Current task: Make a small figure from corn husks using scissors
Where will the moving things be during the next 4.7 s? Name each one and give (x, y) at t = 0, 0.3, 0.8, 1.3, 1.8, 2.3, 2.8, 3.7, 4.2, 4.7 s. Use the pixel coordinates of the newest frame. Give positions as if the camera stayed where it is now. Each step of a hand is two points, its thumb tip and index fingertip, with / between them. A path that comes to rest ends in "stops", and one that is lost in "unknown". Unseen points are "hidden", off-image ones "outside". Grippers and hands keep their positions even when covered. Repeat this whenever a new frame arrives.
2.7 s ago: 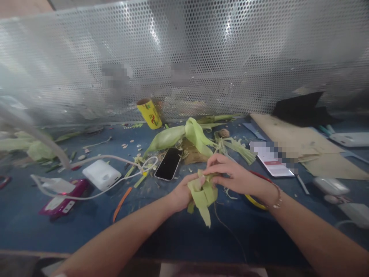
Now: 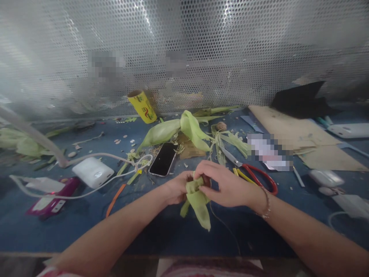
small knotted green corn husk: (196, 194) (197, 186) (197, 185) (199, 174) (203, 173) (203, 174) (202, 174) (200, 168) (198, 165) (205, 178)
left hand: (206, 193)/(205, 186) (206, 192)/(203, 183) (203, 185)/(200, 177) (199, 169)/(187, 166) (201, 175)/(198, 173) (197, 175)/(201, 176) (198, 176)/(198, 171) (196, 167)/(190, 171) (192, 165)/(188, 167) (202, 177)/(195, 178)
right hand: (203, 188)/(197, 184) (193, 191)/(194, 184) (202, 176)/(199, 178) (207, 167)/(203, 168) (206, 166)/(202, 166) (204, 167)/(201, 168) (204, 167)/(200, 166) (213, 161)/(206, 155) (202, 163)/(206, 168) (204, 164)/(203, 165)

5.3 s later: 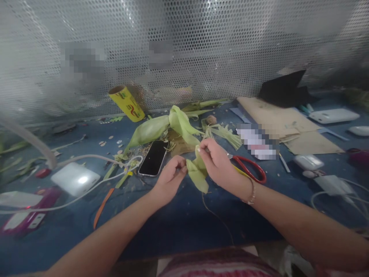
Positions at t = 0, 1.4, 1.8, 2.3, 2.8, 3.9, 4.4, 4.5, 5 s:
small knotted green corn husk: (197, 168) (188, 163) (189, 161) (192, 160) (191, 160) (189, 167) (190, 163) (191, 164) (189, 170)
left hand: (186, 166)/(183, 172) (173, 156)/(174, 161) (172, 156)/(169, 158) (169, 156)/(164, 160) (170, 161)/(164, 164) (173, 159)/(177, 168) (173, 157)/(178, 166) (179, 158)/(181, 165) (182, 161)/(180, 170)
right hand: (201, 150)/(202, 154) (198, 150)/(197, 150) (204, 144)/(204, 147) (209, 139)/(211, 141) (195, 151)/(197, 163) (197, 152)/(190, 155) (201, 145)/(197, 150) (200, 148)/(197, 154) (191, 159)/(192, 166)

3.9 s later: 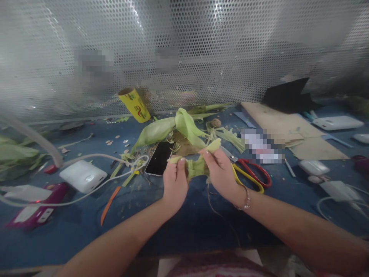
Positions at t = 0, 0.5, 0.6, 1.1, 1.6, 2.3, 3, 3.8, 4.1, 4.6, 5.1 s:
small knotted green corn husk: (197, 167) (197, 163) (199, 164) (197, 170) (198, 165) (196, 165) (194, 158) (202, 164) (202, 166) (197, 166) (197, 166)
left hand: (181, 158)/(185, 167) (181, 157)/(185, 165) (187, 158)/(188, 164) (190, 161)/(188, 169) (184, 158)/(186, 169) (185, 158)/(185, 165) (194, 165)/(190, 169) (198, 172)/(194, 180) (198, 171)/(194, 176) (201, 180)/(194, 174) (200, 181)/(192, 173)
right hand: (205, 152)/(198, 155) (209, 146)/(204, 151) (208, 148)/(205, 154) (199, 158)/(200, 166) (209, 146)/(206, 150) (201, 152)/(202, 155) (200, 155)/(208, 157) (209, 168)/(199, 158) (209, 165)/(215, 167) (208, 165)/(210, 167) (217, 156)/(216, 160)

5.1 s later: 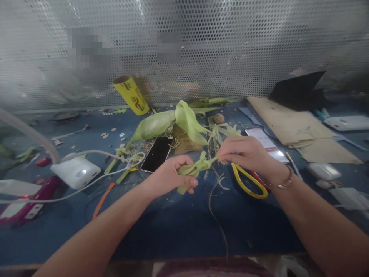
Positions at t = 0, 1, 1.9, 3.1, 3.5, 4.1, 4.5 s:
small knotted green corn husk: (197, 167) (192, 158) (189, 161) (195, 167) (192, 166) (197, 169) (193, 169)
left hand: (199, 183)/(191, 174) (203, 168)/(196, 165) (187, 156)/(183, 161) (179, 163)/(178, 166) (182, 159)/(181, 163) (184, 165)/(182, 166) (181, 162)/(179, 163)
right hand: (220, 157)/(219, 161) (196, 158)/(197, 162) (190, 165)/(190, 167) (203, 148)/(204, 152) (196, 155)/(194, 158) (203, 147)/(205, 151) (192, 158)/(200, 168)

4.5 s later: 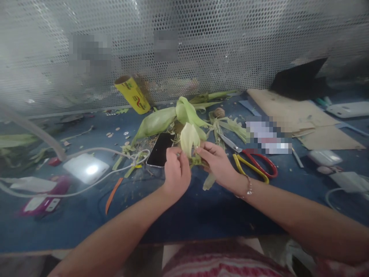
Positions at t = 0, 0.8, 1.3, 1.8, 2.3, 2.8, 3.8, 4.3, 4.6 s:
small knotted green corn husk: (195, 159) (197, 161) (194, 153) (190, 155) (188, 152) (186, 154) (185, 154) (190, 155) (187, 156)
left hand: (184, 154)/(181, 155) (171, 141)/(179, 151) (184, 143)/(183, 142) (176, 143)/(175, 141) (172, 142)/(177, 145) (171, 142)/(173, 143) (177, 143)/(179, 151) (183, 148)/(183, 155) (179, 144)/(182, 153)
right hand: (194, 149)/(202, 158) (193, 154)/(200, 161) (196, 147)/(200, 153) (194, 150)/(201, 158) (196, 153)/(202, 160) (190, 171)/(197, 167) (196, 163)/(197, 166) (183, 168)/(190, 180) (182, 171)/(189, 190)

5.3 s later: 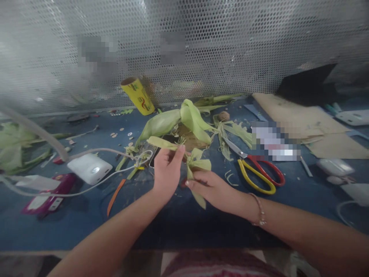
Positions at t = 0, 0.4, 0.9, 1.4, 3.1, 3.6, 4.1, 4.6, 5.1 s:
small knotted green corn husk: (190, 160) (188, 160) (195, 162) (196, 163) (197, 153) (197, 153) (193, 150) (199, 152) (199, 155)
left hand: (183, 146)/(185, 153) (185, 145)/(187, 154) (200, 151)/(195, 162) (198, 153)/(193, 164) unknown
right hand: (186, 182)/(189, 193) (198, 177)/(200, 155) (200, 168)/(199, 169) (198, 168)/(203, 173) (198, 161)/(196, 151) (202, 162)/(195, 152) (199, 165)/(193, 152) (205, 164)/(194, 150) (202, 162)/(203, 155)

